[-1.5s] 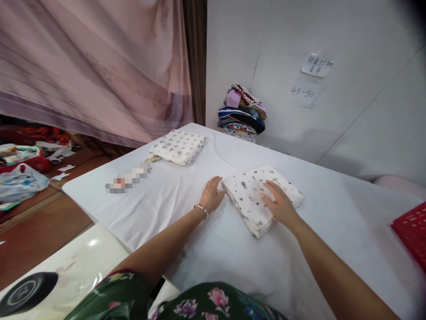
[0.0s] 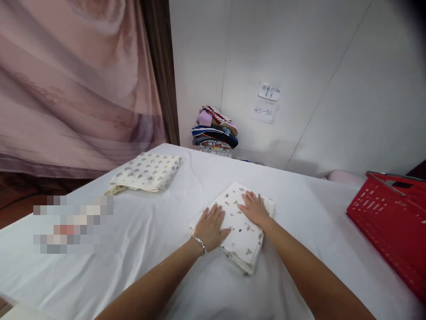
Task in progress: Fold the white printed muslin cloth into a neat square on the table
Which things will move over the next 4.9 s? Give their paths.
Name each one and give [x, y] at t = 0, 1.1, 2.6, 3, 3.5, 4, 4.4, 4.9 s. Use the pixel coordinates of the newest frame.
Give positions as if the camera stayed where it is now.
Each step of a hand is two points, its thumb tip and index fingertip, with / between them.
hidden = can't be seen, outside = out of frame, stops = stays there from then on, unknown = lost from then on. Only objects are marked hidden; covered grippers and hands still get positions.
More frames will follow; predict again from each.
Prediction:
white printed muslin cloth: [236, 222] [237, 219] [234, 226] [235, 226] [241, 225] [262, 259] [253, 255] [252, 255]
left hand: [229, 228]/[226, 212] [229, 228]/[226, 212] [201, 270]/[223, 258] [208, 264]/[224, 257] [203, 253]/[220, 231] [218, 208]/[219, 197] [225, 215]/[220, 204] [226, 217]/[226, 214]
right hand: [238, 204]/[242, 194] [263, 199]/[264, 198] [289, 246]/[271, 238] [286, 243]/[268, 236] [288, 240]/[277, 227] [301, 214]/[293, 206] [280, 218]/[277, 217] [267, 221]/[261, 217]

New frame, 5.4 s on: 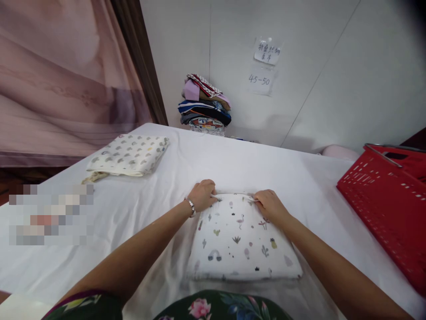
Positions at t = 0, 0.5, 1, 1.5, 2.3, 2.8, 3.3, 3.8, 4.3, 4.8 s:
white printed muslin cloth: [242, 233] [243, 229] [242, 228] [242, 228] [242, 227] [243, 225] [243, 226] [250, 220] stops
left hand: [215, 199]/[214, 197] [216, 192]/[214, 191] [214, 189]/[216, 187] [240, 214]/[238, 197] [228, 206]/[223, 189] [213, 191]/[209, 183] [210, 193]/[207, 193] [211, 197]/[209, 203] [209, 196]/[207, 206] [208, 193]/[207, 205]
right hand: [257, 201]/[253, 202] [253, 194]/[254, 198] [253, 192]/[256, 196] [257, 191]/[259, 196] [255, 203]/[257, 190] [274, 206]/[277, 195] [276, 208]/[280, 190] [254, 196]/[252, 185] [234, 194]/[238, 182] [222, 205]/[226, 190]

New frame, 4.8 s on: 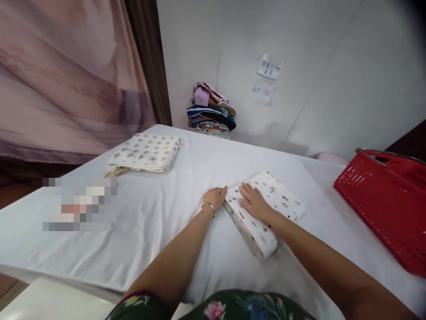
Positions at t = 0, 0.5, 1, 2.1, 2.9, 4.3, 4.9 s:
left hand: [226, 187]/[224, 198] [223, 188]/[225, 191] [222, 194]/[225, 193] [222, 192]/[225, 193] [224, 191]/[224, 195] [243, 208]/[244, 198] [242, 207]/[244, 198]
right hand: [240, 197]/[240, 185] [234, 206]/[232, 201] [232, 199]/[228, 197] [228, 198]/[225, 197] [241, 243]/[229, 223] [242, 251]/[234, 232] [243, 191]/[243, 182]

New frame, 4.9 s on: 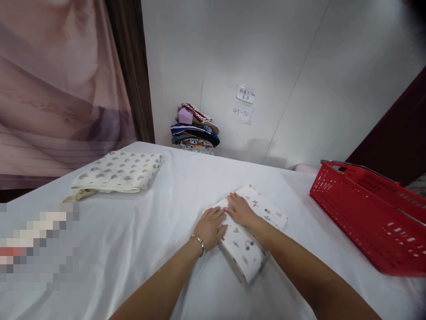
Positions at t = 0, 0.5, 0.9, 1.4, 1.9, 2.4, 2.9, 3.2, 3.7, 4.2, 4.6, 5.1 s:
right hand: [227, 208]/[227, 198] [232, 201]/[233, 191] [233, 198]/[235, 191] [238, 194]/[240, 187] [243, 194]/[245, 187] [247, 198]/[250, 190] [235, 210]/[235, 196] [228, 211]/[227, 198] [222, 212]/[220, 201] [228, 228]/[226, 212] [236, 231]/[235, 214] [254, 218]/[255, 207]

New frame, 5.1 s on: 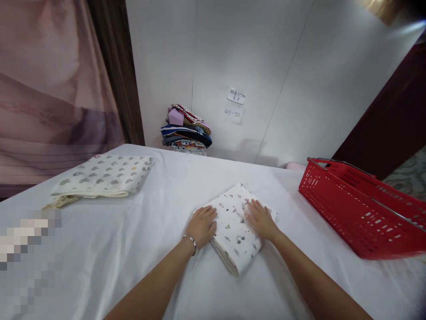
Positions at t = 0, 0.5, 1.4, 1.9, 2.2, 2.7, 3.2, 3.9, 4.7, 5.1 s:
white printed muslin cloth: [238, 223] [239, 224] [242, 217] [244, 213] stops
left hand: [215, 223]/[219, 215] [216, 222]/[218, 213] [210, 216]/[211, 214] [222, 225]/[221, 216] [222, 234]/[224, 226] [221, 230]/[225, 224] [223, 227]/[228, 225] [221, 226]/[226, 228] [227, 231]/[228, 234] [226, 230]/[227, 234]
right hand: [246, 216]/[247, 205] [262, 207]/[265, 201] [263, 195]/[266, 192] [258, 250]/[254, 244] [258, 252]/[255, 243] [255, 248]/[250, 241] [251, 241]/[247, 236] [250, 239]/[247, 239] [248, 243]/[243, 241] [248, 243]/[244, 243]

